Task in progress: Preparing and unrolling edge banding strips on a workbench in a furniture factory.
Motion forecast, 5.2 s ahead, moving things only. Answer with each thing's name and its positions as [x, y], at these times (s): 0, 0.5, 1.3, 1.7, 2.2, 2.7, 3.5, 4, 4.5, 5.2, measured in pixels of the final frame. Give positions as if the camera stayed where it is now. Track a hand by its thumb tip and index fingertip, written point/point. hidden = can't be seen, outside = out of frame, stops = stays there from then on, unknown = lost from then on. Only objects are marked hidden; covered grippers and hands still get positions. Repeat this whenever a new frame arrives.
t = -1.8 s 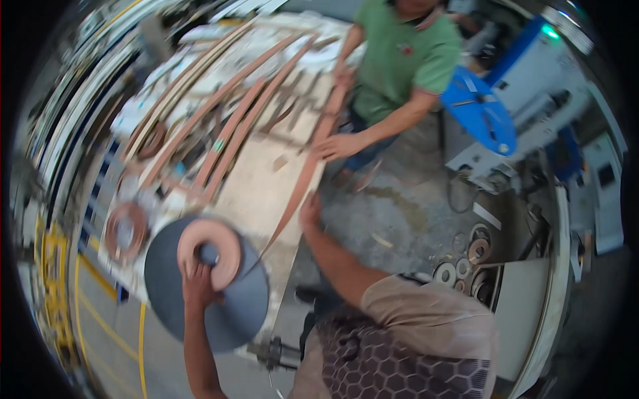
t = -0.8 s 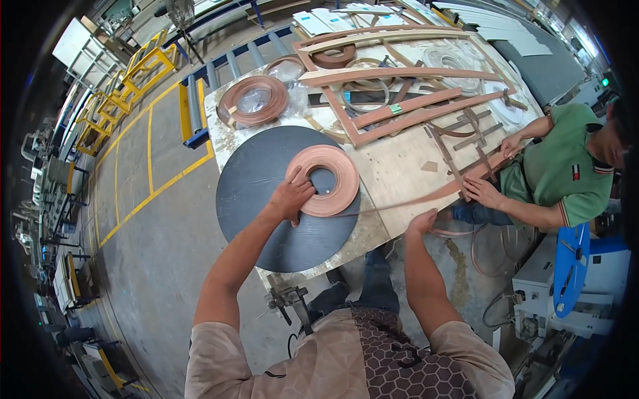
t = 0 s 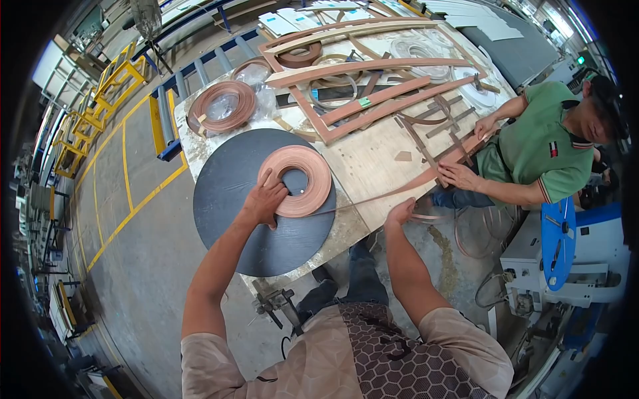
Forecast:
salmon-pink edge banding roll: [295, 181] [296, 178] [300, 178] [315, 175] [291, 182] [301, 179] [298, 180] [278, 189] [313, 168] [307, 171]
left hand: [272, 227]/[284, 193] [271, 225]/[286, 190] [274, 225]/[288, 190] [278, 222]/[292, 190] [270, 226]/[287, 195] [277, 221]/[289, 190] [274, 222]/[289, 190] [266, 228]/[280, 195] [295, 196]/[298, 183] [297, 185]/[299, 179]
right hand: [415, 197]/[413, 197] [413, 196]/[411, 196] [416, 198]/[413, 198] [421, 199]/[420, 198] [413, 198]/[414, 198] [419, 196]/[417, 196] [415, 196]/[412, 196] [397, 194]/[396, 194] [465, 171]/[463, 160] [433, 164]/[427, 157]

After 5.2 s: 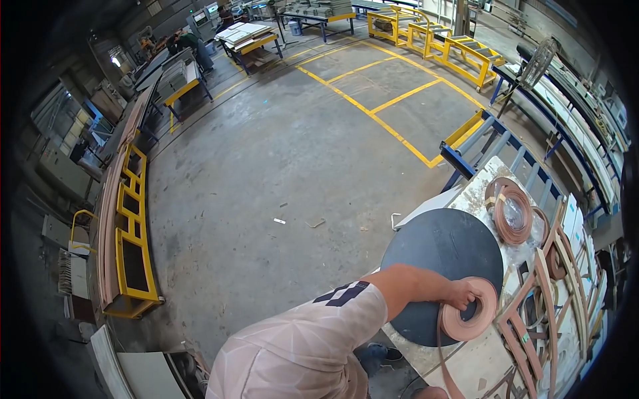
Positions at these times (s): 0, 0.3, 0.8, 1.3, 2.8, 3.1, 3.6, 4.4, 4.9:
salmon-pink edge banding roll: [468, 308] [468, 306] [482, 318] [454, 292] [466, 302] stops
left hand: [455, 303]/[460, 302] [456, 300]/[460, 300] [439, 297]/[453, 302] [418, 286]/[449, 296] [425, 288]/[458, 299] stops
right hand: outside outside outside [433, 387]/[431, 383] [447, 397]/[442, 393] stops

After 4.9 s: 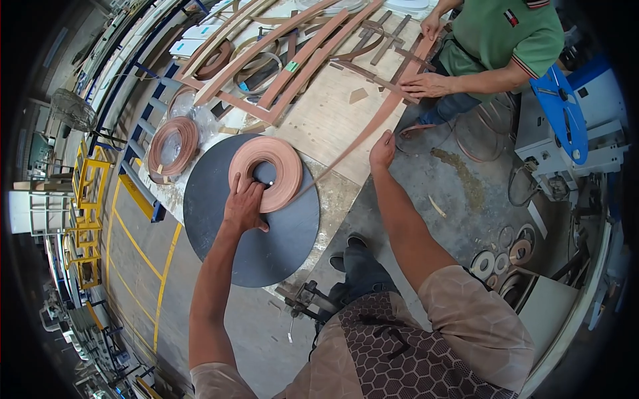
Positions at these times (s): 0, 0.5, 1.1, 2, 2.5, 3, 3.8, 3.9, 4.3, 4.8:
salmon-pink edge banding roll: [266, 174] [267, 172] [267, 175] [295, 148] [276, 152] [271, 155] [284, 162] [281, 168] [268, 173] [266, 175]
left hand: [265, 230]/[264, 186] [266, 226]/[265, 186] [267, 231]/[266, 190] [279, 209]/[282, 178] [274, 169]/[276, 161] [272, 169]/[275, 158] [284, 178]/[285, 175] [279, 207]/[278, 185] [269, 226]/[266, 189] [268, 228]/[264, 189]
right hand: [390, 129]/[391, 129] [394, 129]/[390, 132] [390, 133]/[389, 133] [412, 132]/[412, 129] [281, 171]/[282, 159] [419, 90]/[407, 83] [408, 130]/[414, 127] [410, 131]/[404, 127] [396, 129]/[390, 134] [391, 131]/[389, 133]

